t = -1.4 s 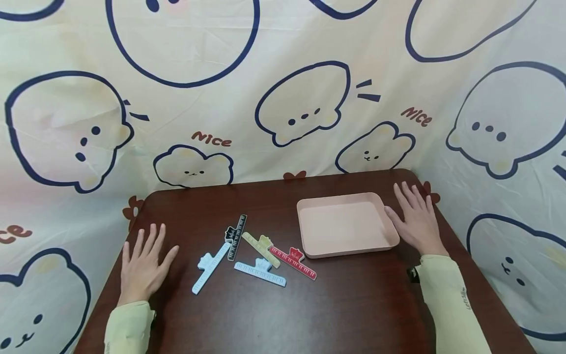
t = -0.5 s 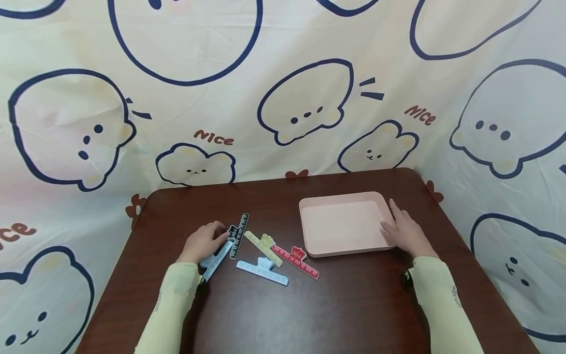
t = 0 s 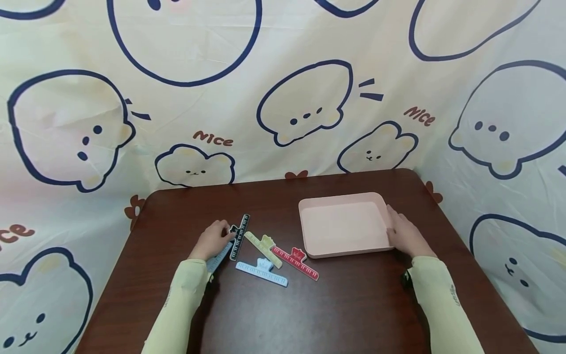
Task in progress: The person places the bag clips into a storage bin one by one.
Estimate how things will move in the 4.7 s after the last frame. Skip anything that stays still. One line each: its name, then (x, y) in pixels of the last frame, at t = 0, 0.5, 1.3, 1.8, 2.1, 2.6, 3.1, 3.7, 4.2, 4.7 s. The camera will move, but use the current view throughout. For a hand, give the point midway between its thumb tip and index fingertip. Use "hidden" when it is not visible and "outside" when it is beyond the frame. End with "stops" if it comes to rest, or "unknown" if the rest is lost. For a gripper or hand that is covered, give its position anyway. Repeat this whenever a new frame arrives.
black piano-pattern bag clip: (239, 236) (235, 231) (254, 215) (275, 211) (289, 209) (312, 207) (330, 206) (347, 209) (356, 213) (360, 217)
left hand: (226, 235) (223, 229) (242, 217) (261, 211) (275, 210) (299, 210) (317, 208) (335, 211) (343, 216) (347, 218)

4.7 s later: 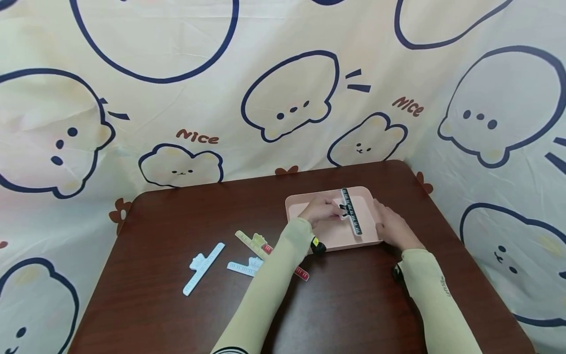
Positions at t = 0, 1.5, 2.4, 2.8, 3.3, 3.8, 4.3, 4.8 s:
left hand: (338, 213) (346, 216) (346, 212) (345, 209) (337, 201) (298, 201) (260, 238) (252, 241)

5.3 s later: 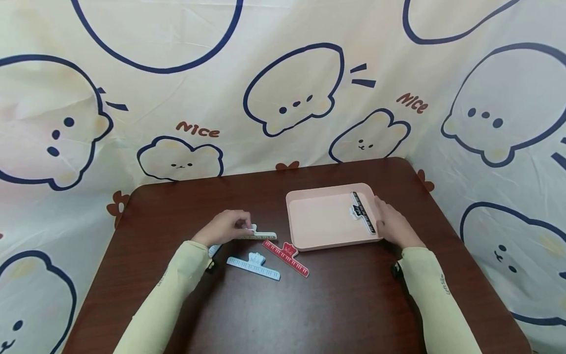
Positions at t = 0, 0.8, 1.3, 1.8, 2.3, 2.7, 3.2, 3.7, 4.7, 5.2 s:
pale green bag clip: (255, 234) (260, 217) (268, 212) (280, 207) (295, 204) (309, 202) (321, 199) (331, 200) (339, 202) (341, 207)
left hand: (245, 233) (249, 212) (254, 208) (265, 204) (280, 203) (294, 200) (309, 197) (319, 196) (326, 198) (329, 202)

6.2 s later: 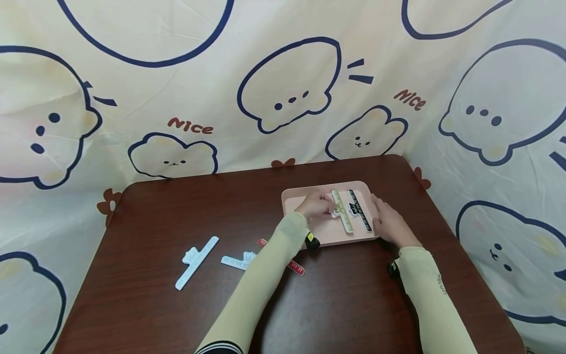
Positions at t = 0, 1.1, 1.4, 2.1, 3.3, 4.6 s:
red piano-pattern bag clip: (294, 266) (294, 266) (294, 266) (294, 266) (280, 256) (265, 229)
left hand: (331, 206) (327, 207) (327, 207) (317, 199) (271, 250) (258, 228)

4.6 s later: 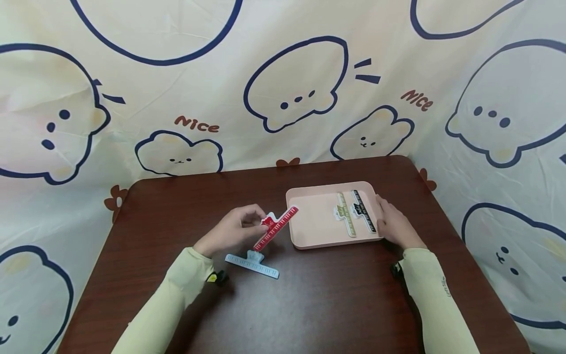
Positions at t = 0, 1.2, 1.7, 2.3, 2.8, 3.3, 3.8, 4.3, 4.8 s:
red piano-pattern bag clip: (275, 227) (275, 214) (286, 216) (299, 215) (312, 211) (319, 212) (324, 210) stops
left hand: (263, 227) (260, 213) (272, 214) (285, 215) (298, 211) (305, 212) (311, 210) (315, 210) (316, 212)

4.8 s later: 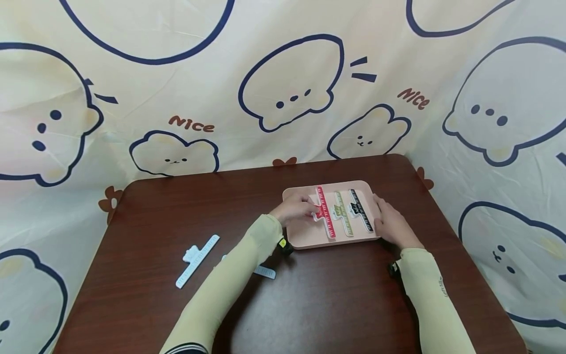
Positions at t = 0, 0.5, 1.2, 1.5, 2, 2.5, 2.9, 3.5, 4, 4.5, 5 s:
left hand: (313, 212) (314, 211) (312, 212) (312, 214) (312, 217) (313, 217) (310, 213) (282, 198) (219, 221) (196, 246) (193, 239)

